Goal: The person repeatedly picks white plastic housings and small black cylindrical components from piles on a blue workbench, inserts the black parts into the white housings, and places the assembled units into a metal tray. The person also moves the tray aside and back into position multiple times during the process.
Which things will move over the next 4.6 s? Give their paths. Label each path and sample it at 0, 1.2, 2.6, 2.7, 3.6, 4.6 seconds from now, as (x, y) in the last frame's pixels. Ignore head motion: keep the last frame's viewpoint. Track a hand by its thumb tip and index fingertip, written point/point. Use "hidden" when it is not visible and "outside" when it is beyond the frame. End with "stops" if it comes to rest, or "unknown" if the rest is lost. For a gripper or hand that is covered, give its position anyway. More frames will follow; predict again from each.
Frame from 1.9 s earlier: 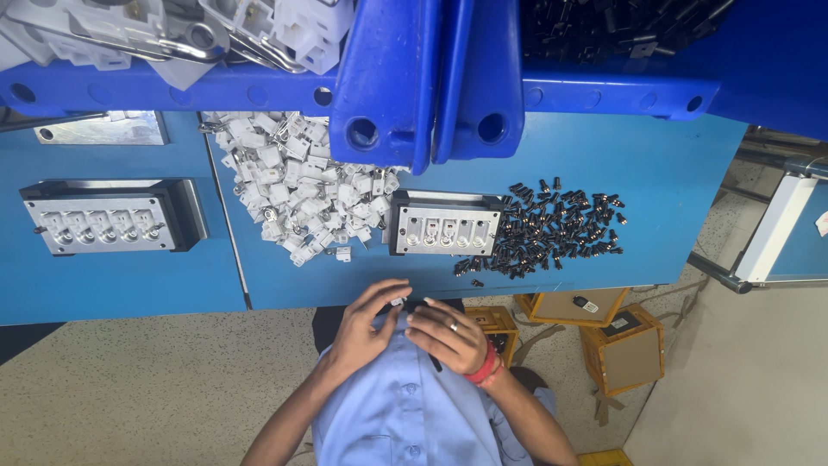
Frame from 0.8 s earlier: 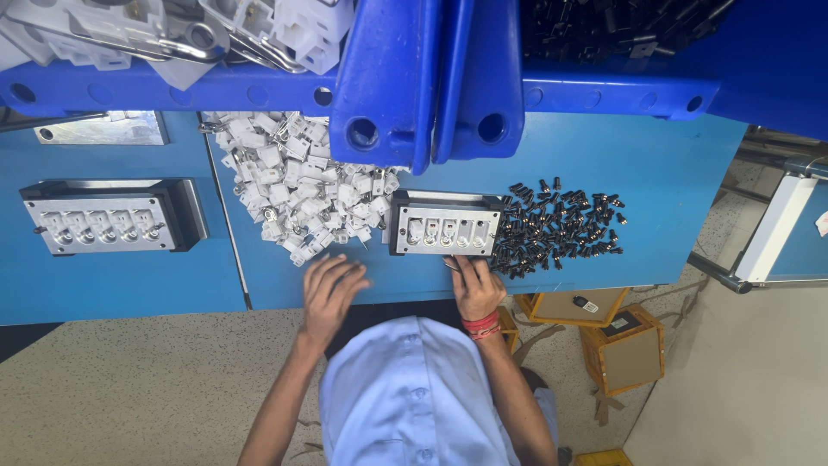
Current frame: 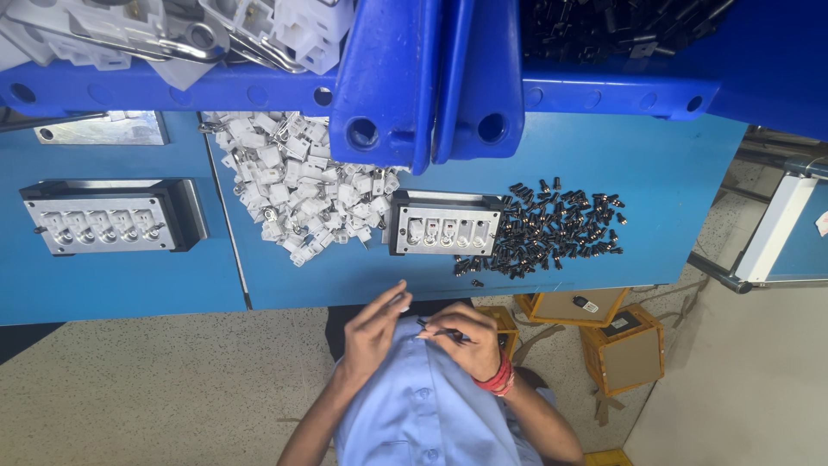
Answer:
black tweezers: (448, 334) (422, 346) (449, 294) (451, 291) (432, 334) (495, 239)
white plastic housing: hidden (390, 311) (463, 231) stops
white plastic housing: (364, 234) (364, 234) (364, 234) (372, 236) (404, 301) (480, 231)
left hand: (395, 312)/(406, 296) (392, 319)/(400, 298) (375, 250)/(365, 242) (368, 250)/(363, 244) (407, 306)/(411, 284) (422, 263)/(424, 247)
right hand: (429, 332)/(433, 323) (416, 361)/(412, 348) (442, 268)/(451, 261) (431, 281)/(438, 272) (438, 366)/(437, 355) (465, 244)/(489, 220)

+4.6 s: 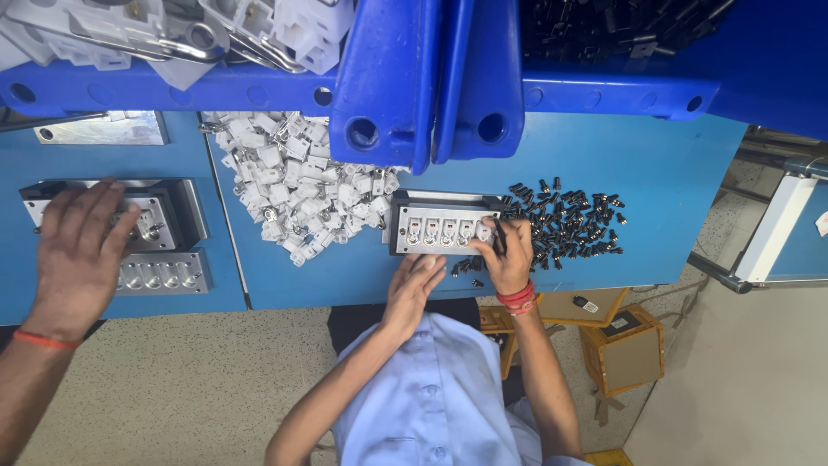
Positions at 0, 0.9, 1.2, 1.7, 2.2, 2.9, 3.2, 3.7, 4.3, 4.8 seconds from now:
five-slot metal tray: (446, 232) (109, 221) (99, 227) stops
five-slot metal tray: (158, 273) (158, 273) (158, 273) (156, 275) (456, 270) (448, 232) stops
black tweezers: (498, 241) (462, 325) (435, 330) (472, 315) (539, 301) (463, 299) (437, 305) (445, 297) (448, 296) (466, 304)
white plastic housing: hidden hidden hidden hidden hidden hidden hidden (387, 266) (410, 260) (419, 270)
left hand: (425, 264)/(427, 248) (102, 239)/(117, 219) (98, 251)/(106, 227) (160, 262)/(150, 249) (478, 310)/(466, 242) (370, 251)/(362, 235) (370, 229)/(365, 225) (385, 273)/(385, 254) (403, 270)/(387, 255) (420, 278)/(413, 271)
right hand: (468, 246)/(493, 222) (435, 317)/(442, 305) (411, 319)/(418, 306) (459, 305)/(453, 298) (526, 297)/(520, 288) (448, 295)/(455, 283) (420, 304)/(422, 290) (428, 301)/(430, 286) (432, 297)/(433, 284) (448, 299)/(453, 287)

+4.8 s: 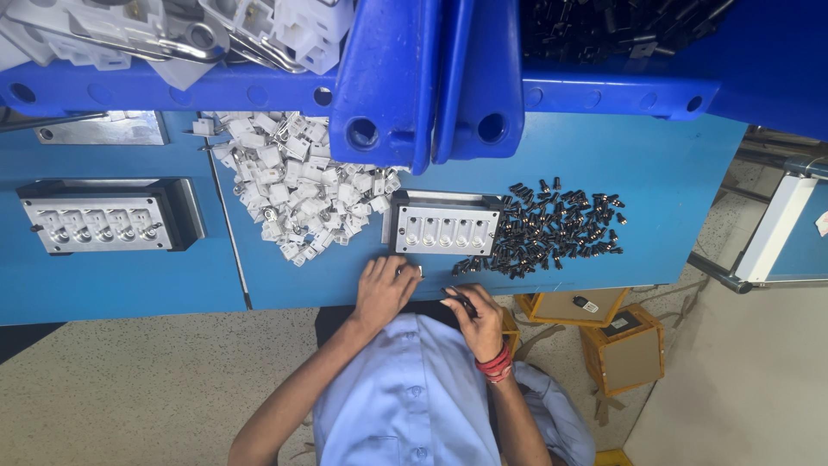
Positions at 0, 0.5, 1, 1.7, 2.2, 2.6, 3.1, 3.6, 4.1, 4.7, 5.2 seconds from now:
black tweezers: (464, 304) (454, 310) (429, 346) (444, 308) (448, 255) (469, 289) (446, 307) (441, 320) (448, 348) (432, 340) (444, 352)
white plastic housing: (418, 271) (426, 301) (392, 303) (429, 300) (414, 229) stops
white plastic housing: hidden hidden hidden hidden hidden (378, 288) (415, 304) (407, 307) (396, 303) (404, 303) (391, 295)
left hand: (418, 278)/(411, 272) (426, 316)/(430, 295) (394, 307)/(403, 288) (404, 320)/(400, 284) (349, 248)/(344, 240) (385, 290)/(376, 282) (422, 312)/(422, 289) (413, 312)/(414, 292) (402, 307)/(408, 289) (410, 313)/(416, 291) (404, 319)/(409, 284)
right hand: (447, 300)/(451, 287) (428, 312)/(437, 303) (432, 360)/(422, 351) (416, 310)/(428, 283) (427, 256)/(438, 232) (449, 280)/(454, 269) (416, 311)/(427, 298) (417, 319)/(427, 306) (441, 334)/(429, 323) (433, 352)/(425, 340) (417, 336)/(416, 324)

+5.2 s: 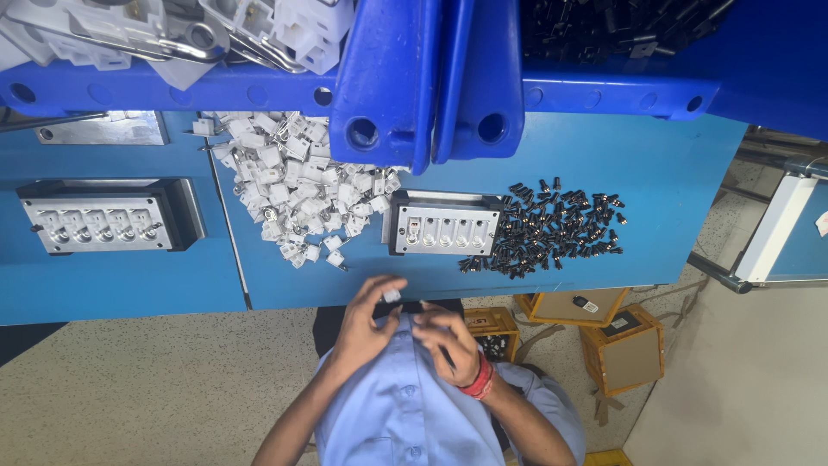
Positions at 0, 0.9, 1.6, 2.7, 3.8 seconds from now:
black tweezers: (444, 352) (489, 279) (471, 299) (422, 340) (482, 275)
white plastic housing: (391, 295) (432, 230) stops
white plastic housing: (335, 259) (352, 280) (409, 265) (395, 312) (448, 230)
white plastic housing: (333, 242) (333, 242) (333, 242) (333, 242) (365, 311)
left hand: (404, 319)/(409, 285) (355, 288)/(354, 270) (407, 275)/(415, 241) (400, 318)/(406, 290) (375, 327)/(368, 288)
right hand: (417, 336)/(416, 325) (466, 270)/(472, 255) (456, 292)/(458, 284) (421, 351)/(415, 339) (465, 264)/(483, 261)

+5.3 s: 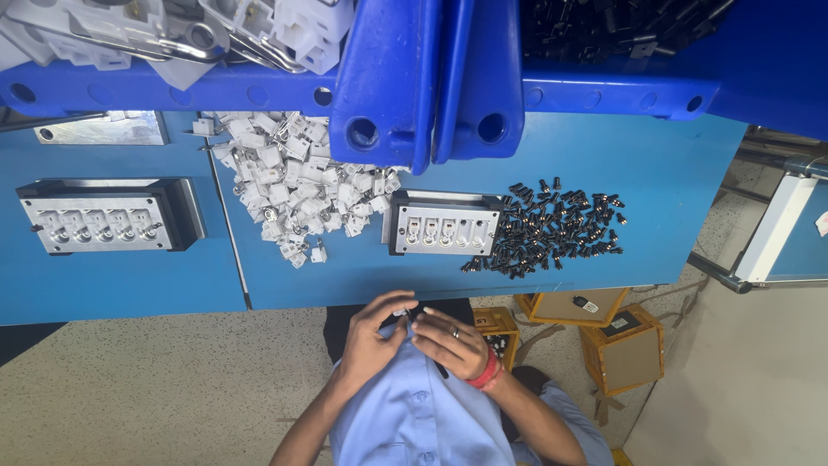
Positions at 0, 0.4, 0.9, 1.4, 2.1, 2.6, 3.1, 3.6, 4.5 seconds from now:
five-slot metal tray: (446, 232) (446, 232) (446, 232) (446, 232) (446, 232) (446, 232) (445, 231) (71, 273) (16, 236)
black tweezers: (424, 340) (442, 322) (493, 270) (458, 307) (433, 332) (458, 329) (498, 244) (532, 292) (486, 289)
white plastic housing: (400, 312) (425, 311) (464, 231) (464, 231) (464, 231) (464, 231) (464, 231) hidden hidden
white plastic housing: (318, 255) (318, 255) (331, 252) (392, 288) (407, 300) (416, 294) (481, 231) hidden hidden
left hand: (401, 321)/(411, 301) (396, 339)/(400, 293) (329, 268)/(330, 251) (400, 292)/(396, 280) (410, 305)/(418, 283) (427, 321)/(427, 282) (438, 252)/(441, 247) (74, 298)/(77, 279) (306, 278)/(314, 261)
right hand: (421, 350)/(416, 338) (419, 317)/(431, 293) (467, 265)/(482, 243) (440, 303)/(440, 296) (436, 354)/(433, 342) (441, 328)/(443, 310) (475, 248)/(494, 219) (509, 284)/(517, 265) (469, 284)/(477, 270)

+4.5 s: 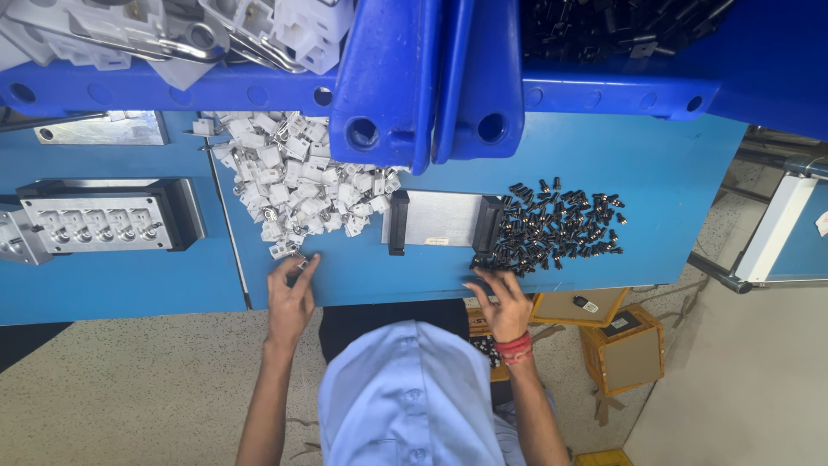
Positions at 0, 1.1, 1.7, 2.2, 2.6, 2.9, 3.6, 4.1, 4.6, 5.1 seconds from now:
black tweezers: (488, 290) (431, 308) (443, 316) (424, 335) (465, 295) (489, 272) (429, 330) (425, 338) (495, 293) (478, 286)
white plastic housing: (299, 263) hidden hidden (399, 308) (403, 279) (399, 272) stops
white plastic housing: (276, 251) (276, 251) (276, 251) (276, 251) (276, 251) (276, 251) (350, 285) (401, 308) (379, 273) (415, 275)
left hand: (307, 279)/(315, 262) (401, 316)/(405, 294) (414, 320)/(422, 299) (401, 313)/(408, 290) (405, 296)/(410, 277) (316, 266)/(283, 267) (403, 336)/(403, 315) (403, 314)/(410, 291) (378, 281)/(382, 260) (355, 236)/(345, 229)
right hand: (471, 284)/(478, 271) (402, 317)/(413, 304) (418, 320)/(429, 308) (429, 359)/(424, 348) (467, 300)/(463, 293) (471, 263)/(486, 258) (397, 335)/(415, 321) (431, 360)/(426, 348) (480, 287)/(481, 274) (462, 280)/(466, 266)

